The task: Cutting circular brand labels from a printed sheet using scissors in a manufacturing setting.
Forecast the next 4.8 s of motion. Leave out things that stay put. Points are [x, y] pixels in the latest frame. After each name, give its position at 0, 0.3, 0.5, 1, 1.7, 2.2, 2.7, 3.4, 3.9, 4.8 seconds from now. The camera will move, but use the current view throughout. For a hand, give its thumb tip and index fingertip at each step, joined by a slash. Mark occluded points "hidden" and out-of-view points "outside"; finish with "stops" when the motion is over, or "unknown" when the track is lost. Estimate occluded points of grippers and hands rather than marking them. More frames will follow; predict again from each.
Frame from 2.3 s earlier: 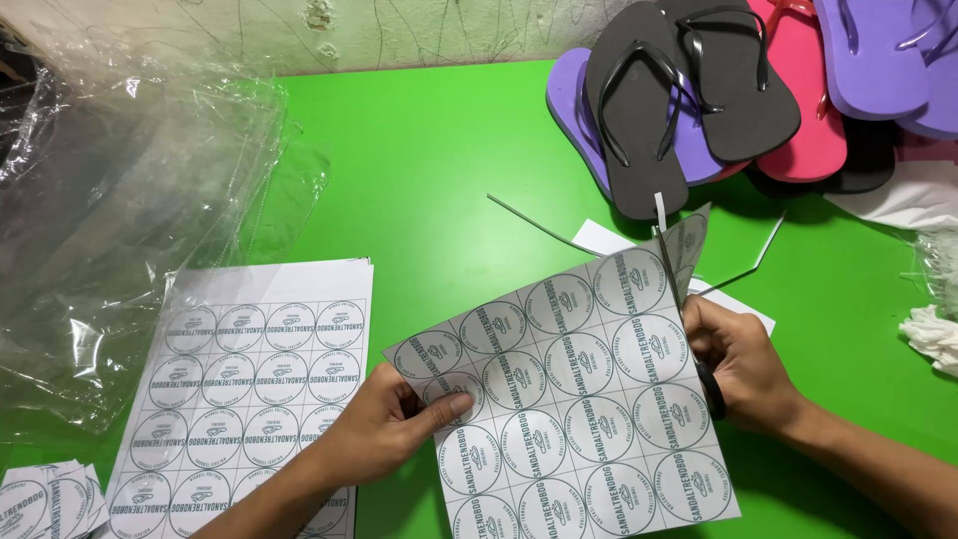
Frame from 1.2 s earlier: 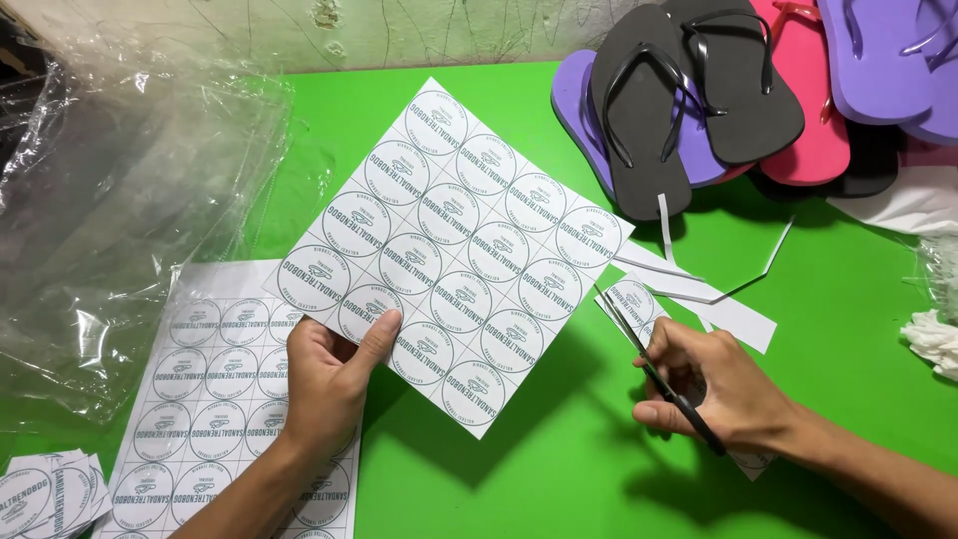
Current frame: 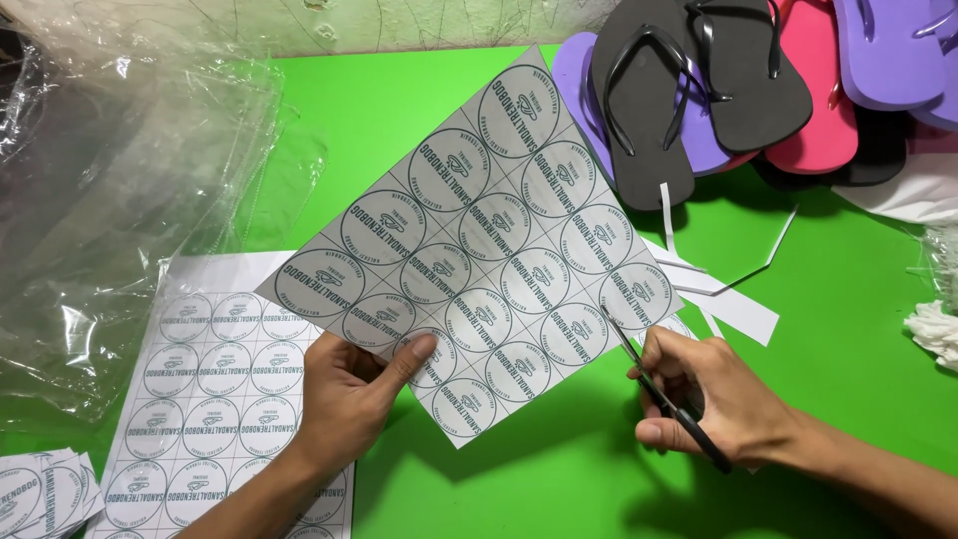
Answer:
left hand: [434, 342]/[387, 401] [439, 343]/[396, 400] [439, 346]/[392, 404] [438, 347]/[380, 403] [436, 344]/[406, 380] [435, 347]/[419, 367] [435, 345]/[411, 381] [434, 345]/[415, 369] [432, 344]/[400, 386] [433, 344]/[389, 394]

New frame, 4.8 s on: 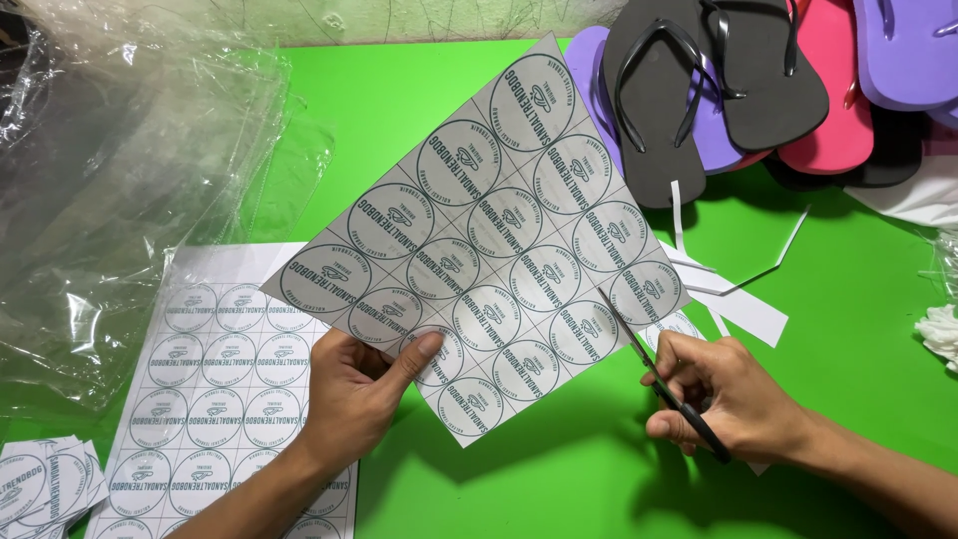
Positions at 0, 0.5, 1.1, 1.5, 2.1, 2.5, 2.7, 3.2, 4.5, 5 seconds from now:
trimmed sheet of round labels: [482, 253] [482, 253] [482, 253] [481, 250] [510, 283] [523, 296] stops
left hand: [440, 339]/[395, 389] [441, 340]/[386, 394] [440, 339]/[389, 388] [442, 340]/[400, 392] [454, 361]/[396, 400] [464, 374]/[449, 382] [464, 373]/[465, 353] [462, 372]/[456, 363] [464, 374]/[441, 395] [464, 374]/[460, 380]
right hand: [644, 434]/[674, 393] [644, 434]/[675, 392] [642, 431]/[677, 390] [643, 430]/[672, 390] [645, 433]/[665, 393] [646, 431]/[659, 407] [643, 431]/[678, 413] [644, 431]/[685, 413] [643, 425]/[659, 390] [641, 422]/[657, 386]

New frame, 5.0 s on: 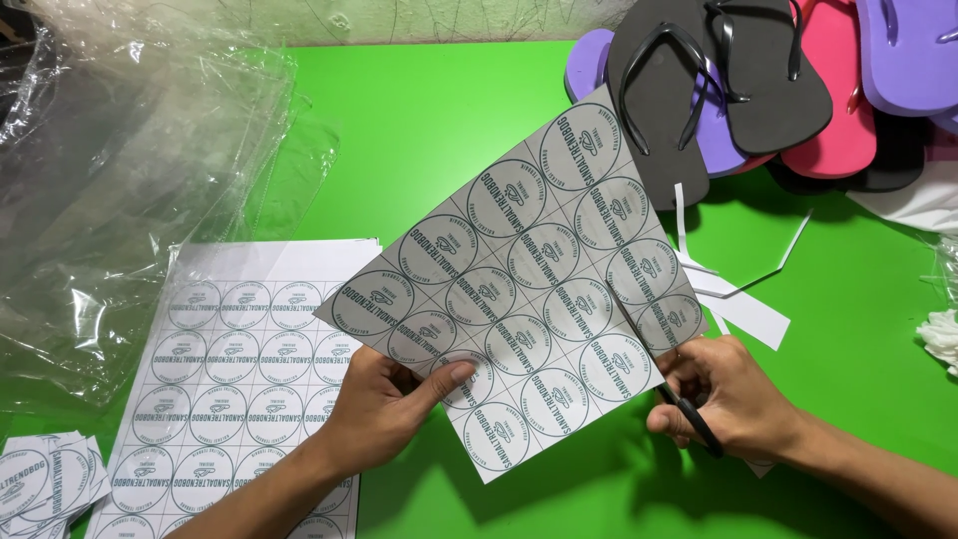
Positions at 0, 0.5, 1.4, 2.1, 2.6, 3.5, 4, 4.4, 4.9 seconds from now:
black-handled scissors: [663, 380] [663, 380] [661, 378] [670, 388] [671, 392] [672, 399] [673, 399] [666, 393] [665, 392]
trimmed sheet of round labels: [522, 292] [522, 293] [520, 291] [530, 311] [525, 305] [539, 326] [547, 332] stops
left hand: [469, 373]/[465, 379] [468, 372]/[464, 379] [465, 368]/[436, 394] [460, 365]/[456, 368] [450, 362]/[403, 410] [462, 363]/[440, 388] [475, 376]/[434, 414] [482, 389]/[416, 421] [482, 391]/[422, 421]
right hand: [644, 423]/[660, 387] [643, 423]/[662, 390] [640, 421]/[664, 389] [652, 434]/[676, 399] [641, 426]/[658, 398] [641, 436]/[653, 401] [635, 426]/[634, 395] [657, 411]/[658, 393] [639, 420]/[655, 390]

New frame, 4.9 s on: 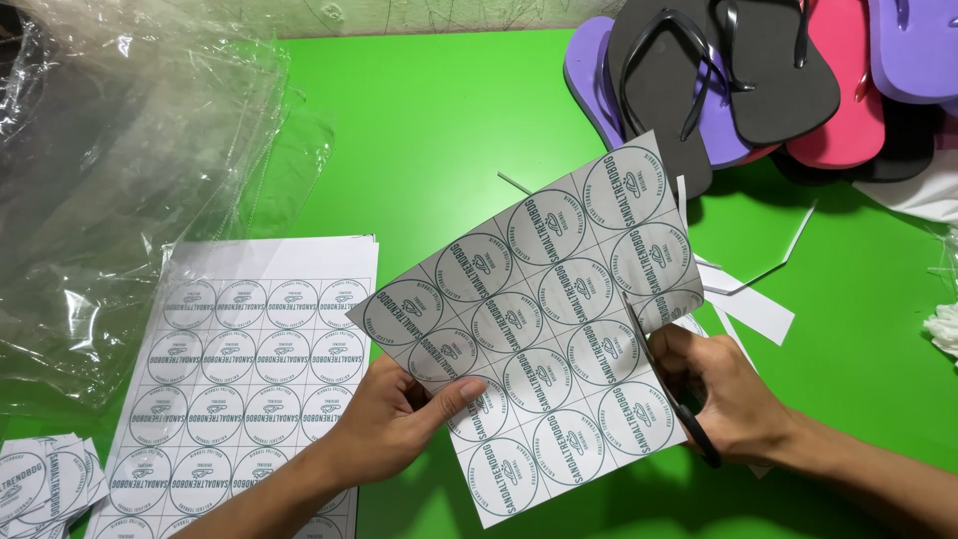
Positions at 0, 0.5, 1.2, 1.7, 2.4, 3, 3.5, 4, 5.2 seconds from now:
trimmed sheet of round labels: [543, 337] [543, 335] [543, 335] [543, 335] [543, 334] [544, 333] [543, 333] [541, 331] [559, 376]
left hand: [480, 390]/[420, 421] [482, 390]/[416, 424] [484, 393]/[423, 425] [483, 393]/[417, 425] [483, 395]/[409, 432] [483, 393]/[413, 425] [484, 395]/[418, 431] [483, 390]/[448, 421] [484, 396]/[474, 407]

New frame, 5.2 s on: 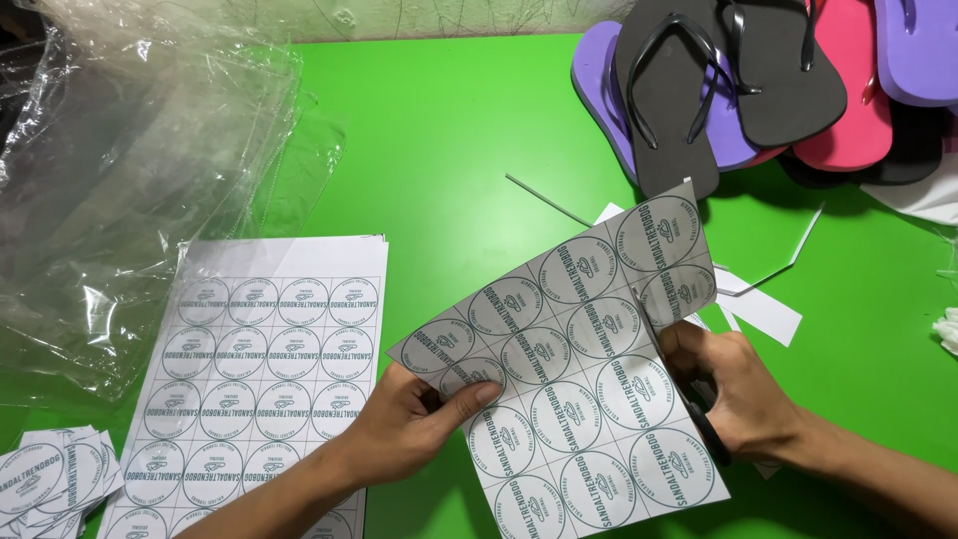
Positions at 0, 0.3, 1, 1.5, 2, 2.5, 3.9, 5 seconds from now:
black-handled scissors: [681, 382] [678, 380] [679, 381] [678, 378] [675, 376] [674, 374] [663, 373] [674, 383]
trimmed sheet of round labels: [567, 373] [566, 372] [566, 374] [566, 373] [565, 372] [563, 372] [551, 361] [576, 413]
left hand: [493, 391]/[483, 403] [494, 390]/[455, 417] [494, 393]/[424, 424] [493, 393]/[427, 421] [493, 393]/[449, 417] [494, 393]/[447, 422] [481, 384]/[477, 397] [496, 396]/[458, 418]

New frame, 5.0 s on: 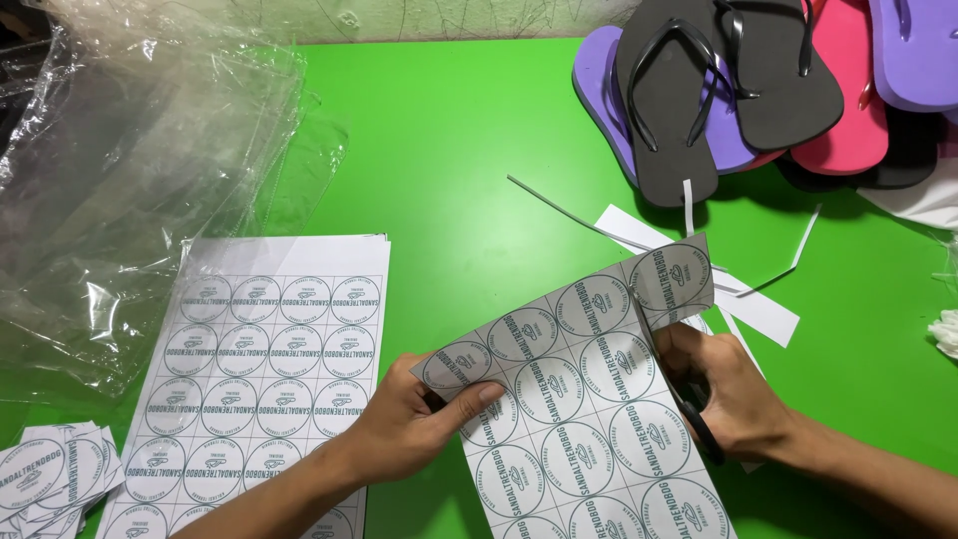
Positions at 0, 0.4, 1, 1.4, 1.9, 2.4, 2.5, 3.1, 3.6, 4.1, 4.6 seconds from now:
trimmed sheet of round labels: [578, 410] [578, 408] [579, 409] [578, 410] [577, 409] [577, 409] [577, 409] [575, 422] [584, 433] stops

